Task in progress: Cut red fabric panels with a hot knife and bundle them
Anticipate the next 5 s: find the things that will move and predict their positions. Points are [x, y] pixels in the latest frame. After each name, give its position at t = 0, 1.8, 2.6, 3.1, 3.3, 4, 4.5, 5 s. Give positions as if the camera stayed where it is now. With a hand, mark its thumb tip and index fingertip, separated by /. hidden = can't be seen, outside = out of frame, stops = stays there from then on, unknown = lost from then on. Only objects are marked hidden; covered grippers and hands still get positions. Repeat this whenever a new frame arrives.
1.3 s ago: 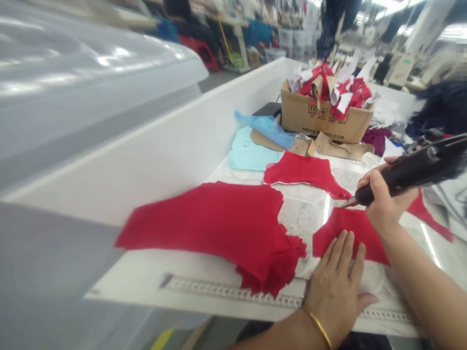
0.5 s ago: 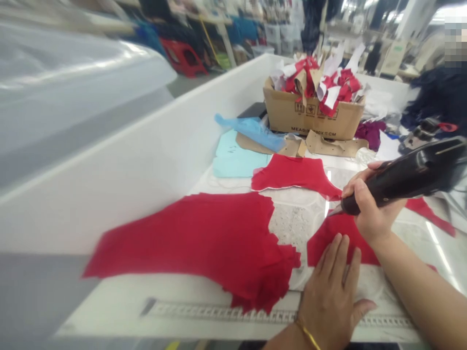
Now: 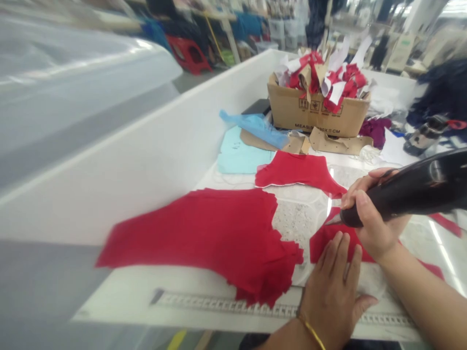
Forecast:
black hot knife: [412, 191] [436, 173] outside outside [456, 242] [442, 248] outside outside
left hand: [381, 306]/[358, 248] [365, 262]/[355, 223] [376, 268]/[362, 227] [338, 240]/[366, 219] [336, 237]/[359, 217] [346, 239]/[361, 217] [339, 239]/[364, 223] [346, 253]/[381, 243]
right hand: [351, 192]/[370, 178] [383, 173]/[394, 164] [418, 171]/[434, 165] [423, 191]/[440, 180] [385, 235]/[403, 212] [373, 237]/[395, 224] [406, 235]/[433, 222] [440, 235]/outside

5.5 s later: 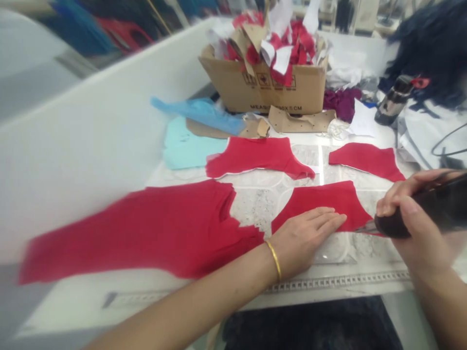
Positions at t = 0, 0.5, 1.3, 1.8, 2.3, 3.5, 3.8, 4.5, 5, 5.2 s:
black hot knife: [434, 209] [463, 214] outside outside stops
red fabric panel: [325, 202] [325, 202] [327, 209] [319, 220] hidden hidden hidden hidden hidden hidden
left hand: [310, 238]/[347, 221] [304, 229]/[342, 215] [289, 224]/[278, 232] [268, 223]/[265, 222] [119, 145]/[128, 118] [224, 192]/[241, 187] [316, 171]/[318, 172] [340, 150]/[334, 158] [338, 195]/[332, 192] [341, 189]/[340, 194]
right hand: [392, 197]/[415, 179] [424, 198]/[451, 182] [454, 196]/outside unknown

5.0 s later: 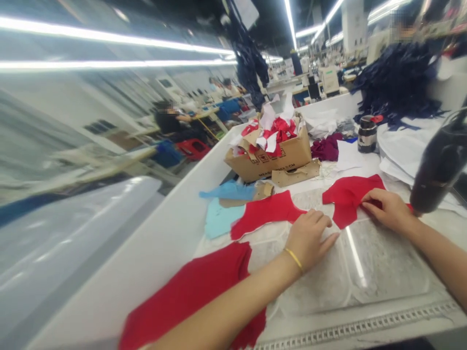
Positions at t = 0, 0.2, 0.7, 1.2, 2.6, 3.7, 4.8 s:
red fabric panel: [350, 194] [350, 194] [345, 274] [335, 268] [320, 261] [315, 261] [315, 261]
sheer red mesh panel: [266, 212] [266, 212] [266, 212] [266, 212] [266, 212] [268, 212] [325, 326]
left hand: [334, 231]/[328, 229] [339, 222]/[339, 227] [303, 269]/[281, 275] [292, 260]/[309, 251] [280, 243]/[288, 241] [282, 224]/[279, 215] [278, 301]/[278, 310]
right hand: [363, 202]/[361, 207] [364, 201]/[363, 206] [364, 234]/[366, 234] [358, 230]/[357, 227] [356, 209]/[360, 203] [301, 208]/[303, 210] unknown

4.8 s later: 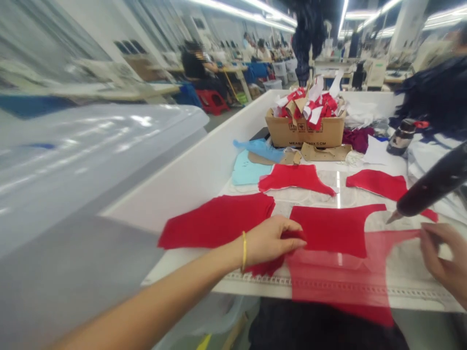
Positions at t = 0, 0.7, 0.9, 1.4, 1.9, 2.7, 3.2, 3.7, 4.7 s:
black hot knife: [433, 185] [433, 185] [433, 185] [433, 185] [445, 163] [449, 167] [452, 167] [452, 171] [427, 215]
sheer red mesh panel: [344, 273] [336, 234] [336, 233] [325, 224] stops
left hand: [306, 244]/[301, 253] [302, 219]/[296, 223] [302, 217]/[294, 222] [353, 244]/[353, 216] [381, 248]/[375, 215] [384, 249]/[375, 216] [366, 239]/[370, 221] [360, 255]/[362, 231] [358, 269]/[357, 235]

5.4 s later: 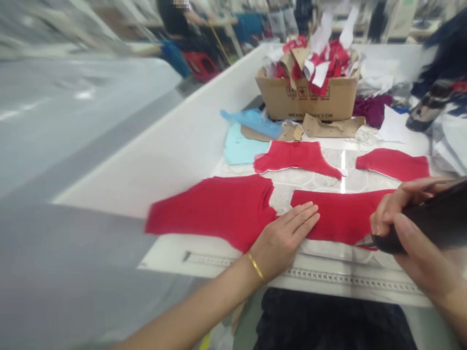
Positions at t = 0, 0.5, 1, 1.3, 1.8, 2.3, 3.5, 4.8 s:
black hot knife: [432, 220] [362, 203] [346, 215] [350, 224] [356, 225] [354, 226] [351, 220] [396, 231]
left hand: [292, 229]/[322, 215] [298, 230]/[319, 218] [307, 231]/[307, 239] [307, 231]/[305, 238] [309, 229]/[303, 239] [303, 233]/[310, 236] [298, 239]/[312, 231] [294, 234]/[312, 224]
right hand: [381, 217]/[398, 190] [315, 207]/[322, 188] [312, 210]/[325, 191] [323, 212]/[337, 193] [332, 214]/[347, 193] [328, 215]/[347, 195] [311, 214]/[323, 196] [366, 217]/[386, 209]

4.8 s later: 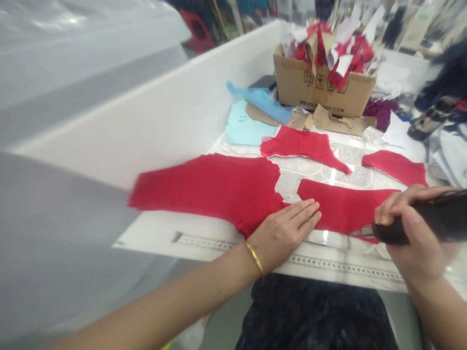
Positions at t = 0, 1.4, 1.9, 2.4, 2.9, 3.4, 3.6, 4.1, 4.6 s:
black hot knife: [431, 218] [373, 135] [356, 128] [350, 128] [343, 143] [346, 163] [347, 174] [360, 177] [378, 135]
left hand: [304, 221]/[320, 214] [328, 237]/[328, 216] [331, 243]/[323, 217] [333, 245]/[322, 217] [332, 244]/[323, 217] [323, 249]/[323, 230] [322, 250]/[321, 233] [321, 250]/[321, 234] [318, 219]/[322, 206]
right hand: [399, 205]/[420, 198] [328, 143]/[342, 130] [316, 135]/[329, 122] [312, 136]/[324, 127] [306, 150]/[319, 137] [315, 163]/[327, 154] [322, 171]/[330, 156] [334, 170]/[349, 155] [342, 135]/[358, 124]

